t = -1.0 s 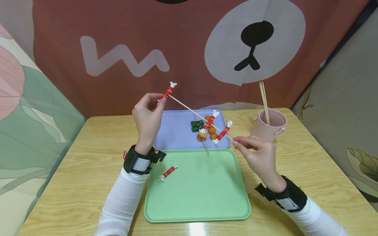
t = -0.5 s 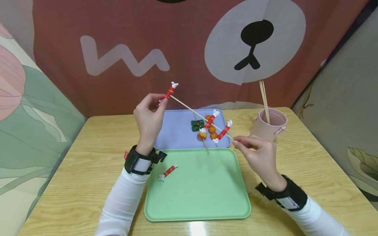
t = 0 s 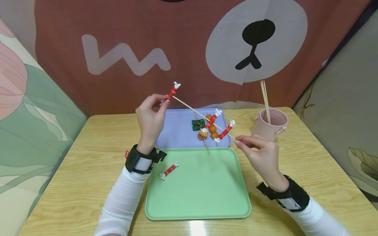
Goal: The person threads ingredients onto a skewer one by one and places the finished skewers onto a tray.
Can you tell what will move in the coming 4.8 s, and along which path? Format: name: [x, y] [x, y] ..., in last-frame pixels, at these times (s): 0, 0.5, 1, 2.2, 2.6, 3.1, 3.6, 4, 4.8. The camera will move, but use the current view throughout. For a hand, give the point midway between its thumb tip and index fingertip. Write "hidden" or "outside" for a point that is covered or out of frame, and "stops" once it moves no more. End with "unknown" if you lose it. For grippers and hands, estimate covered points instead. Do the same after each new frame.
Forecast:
wooden skewer with candies: [205, 119] [206, 118] [205, 117] [204, 116] [205, 115] [217, 116] [225, 117] stops
red and white wrapped candy: [172, 93] [174, 96] [190, 102] [205, 114] [206, 114] [216, 115] [224, 115] stops
left hand: [170, 98] [172, 101] [186, 108] [202, 120] [203, 120] [184, 141] [172, 164] [167, 174] [168, 168]
right hand: [238, 142] [241, 141] [237, 142] [234, 145] [233, 145] [245, 143] [253, 143] stops

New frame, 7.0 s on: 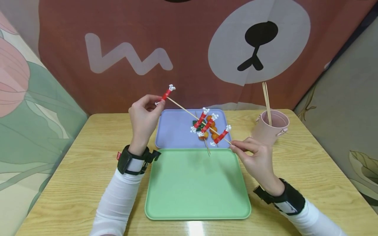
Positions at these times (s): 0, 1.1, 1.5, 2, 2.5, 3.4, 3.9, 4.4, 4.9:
wooden skewer with candies: [199, 120] [200, 121] [201, 122] [201, 121] [201, 122] [201, 122] [201, 123] [217, 111] [241, 94]
red and white wrapped candy: [200, 121] [200, 121] [200, 122] [201, 121] [201, 121] [200, 122] [201, 123] [216, 111] [241, 94]
red and white wrapped candy: [166, 95] [169, 97] [172, 98] [176, 101] [188, 108] [192, 113] [192, 116] [208, 104] [234, 85]
left hand: [164, 100] [167, 101] [171, 103] [176, 106] [186, 114] [192, 115] [179, 106] [177, 112] [164, 117]
right hand: [233, 146] [233, 146] [234, 147] [233, 147] [232, 149] [233, 148] [234, 148] [246, 140] [264, 127]

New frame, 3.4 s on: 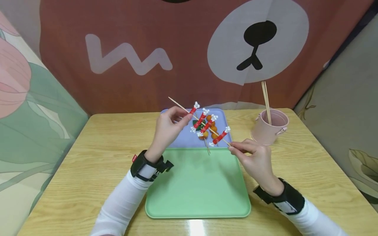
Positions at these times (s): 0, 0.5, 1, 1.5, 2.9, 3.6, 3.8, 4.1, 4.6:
wooden skewer with candies: [200, 122] [200, 123] [216, 111] [240, 94] [194, 112] [187, 121] [185, 124] [185, 126] [183, 128]
red and white wrapped candy: [200, 121] [200, 122] [215, 111] [240, 94] [192, 109] [186, 117] [184, 120] [184, 121] [182, 124]
red and white wrapped candy: [191, 113] [191, 116] [207, 103] [233, 85] [187, 104] [183, 114] [182, 116] [183, 118] [181, 120]
left hand: [191, 115] [178, 106] [177, 112] [164, 116] [128, 133] [124, 139] [123, 141] stops
right hand: [232, 147] [233, 148] [245, 139] [263, 126] [211, 130] [203, 139] [198, 140] [192, 141] [184, 143]

